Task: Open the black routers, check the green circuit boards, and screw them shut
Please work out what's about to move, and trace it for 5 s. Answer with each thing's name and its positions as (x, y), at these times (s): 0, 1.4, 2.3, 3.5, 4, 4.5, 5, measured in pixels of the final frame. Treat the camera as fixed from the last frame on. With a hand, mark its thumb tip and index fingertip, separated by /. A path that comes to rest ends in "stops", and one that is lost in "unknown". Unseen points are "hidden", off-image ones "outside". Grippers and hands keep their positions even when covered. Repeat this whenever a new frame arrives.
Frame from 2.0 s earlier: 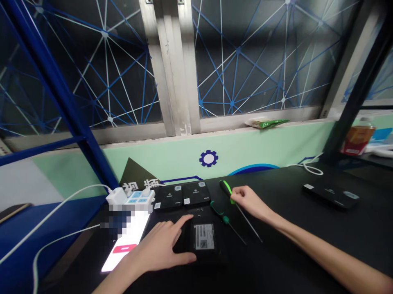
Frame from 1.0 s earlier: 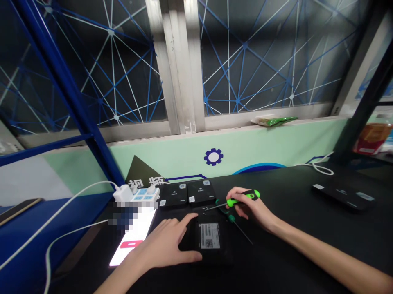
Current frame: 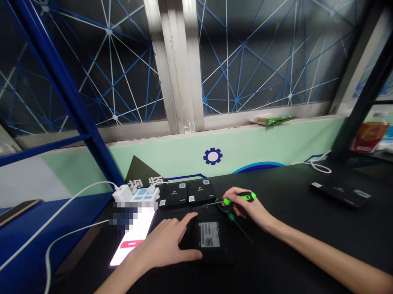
left hand: (201, 257)/(197, 215) (202, 247)/(194, 211) (200, 246)/(203, 220) stops
right hand: (226, 194)/(225, 202) (235, 187)/(231, 194) (232, 190)/(229, 200) stops

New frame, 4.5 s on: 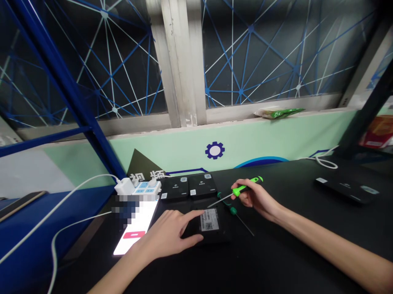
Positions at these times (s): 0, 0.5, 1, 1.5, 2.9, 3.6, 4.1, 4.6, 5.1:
lime green and black screwdriver: (239, 189) (238, 192) (235, 194) (232, 196) (236, 196) (245, 186) (248, 184) stops
left hand: (200, 237)/(204, 213) (200, 238)/(205, 214) (201, 237)/(203, 216) (197, 224)/(196, 211) (191, 218)/(195, 211) (193, 221)/(195, 212) stops
right hand: (237, 180)/(233, 190) (236, 181)/(233, 192) (232, 185)/(229, 193) (230, 187)/(226, 195) (232, 188)/(230, 196) (240, 179)/(239, 187) (243, 177)/(243, 185) stops

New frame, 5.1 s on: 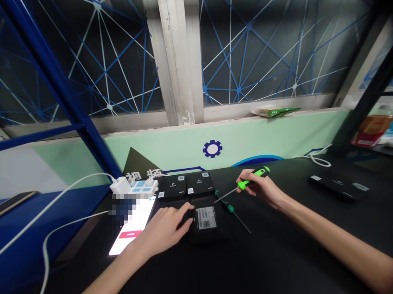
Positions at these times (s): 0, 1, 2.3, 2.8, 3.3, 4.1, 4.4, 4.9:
lime green and black screwdriver: (245, 183) (245, 183) (240, 191) (240, 192) (238, 194) (237, 192) (236, 193) (223, 178)
left hand: (191, 219)/(192, 210) (191, 220)/(192, 211) (198, 231)/(194, 203) (198, 230)/(190, 201) (198, 229)/(191, 201) (192, 221)/(191, 213) (191, 216)/(193, 212) (204, 247)/(201, 205)
right hand: (241, 175)/(240, 183) (240, 176)/(244, 184) (235, 182)/(237, 190) (235, 179)/(238, 189) (233, 182)/(236, 191) (230, 185)/(236, 192) (230, 191)/(236, 193) (219, 178)/(224, 179)

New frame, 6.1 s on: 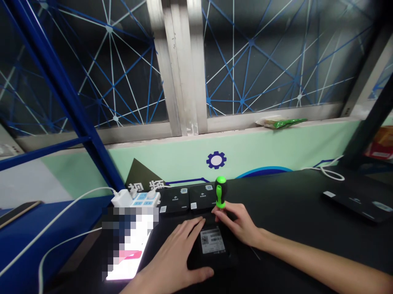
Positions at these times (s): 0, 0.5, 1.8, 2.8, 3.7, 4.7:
left hand: (209, 275)/(206, 221) (208, 276)/(207, 221) (208, 277)/(205, 221) (208, 275)/(206, 222) (208, 272)/(206, 221) (210, 242)/(210, 219)
right hand: (216, 213)/(215, 218) (219, 212)/(215, 219) (220, 210)/(214, 211) (222, 210)/(217, 218) (218, 214)/(215, 213) (222, 207)/(214, 210)

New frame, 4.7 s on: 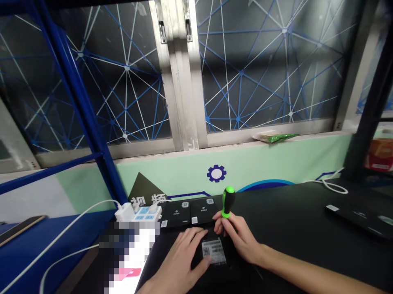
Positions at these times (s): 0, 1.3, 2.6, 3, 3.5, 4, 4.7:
lime green and black screwdriver: (227, 209) (218, 209) stops
right hand: (222, 219)/(215, 223) (218, 221)/(217, 230) (219, 222)/(213, 224) (217, 222)/(214, 222) (219, 223)/(214, 223) (218, 222)/(214, 228) (219, 223)/(212, 223)

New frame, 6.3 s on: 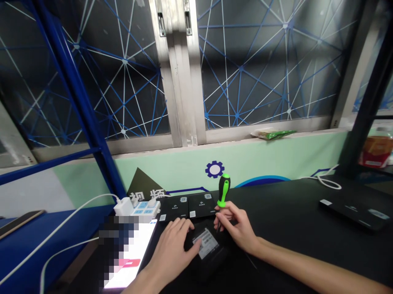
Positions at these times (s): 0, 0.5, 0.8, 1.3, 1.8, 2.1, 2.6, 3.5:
left hand: (198, 238)/(195, 232) (191, 236)/(193, 222) (192, 234)/(192, 225) (192, 234)/(192, 228) stops
right hand: (217, 214)/(216, 212) (216, 216)/(216, 214) (215, 220)/(216, 218) (216, 217)/(217, 220) (214, 217)/(213, 218) (214, 218)/(211, 219) (212, 217)/(213, 221) (215, 218)/(211, 222)

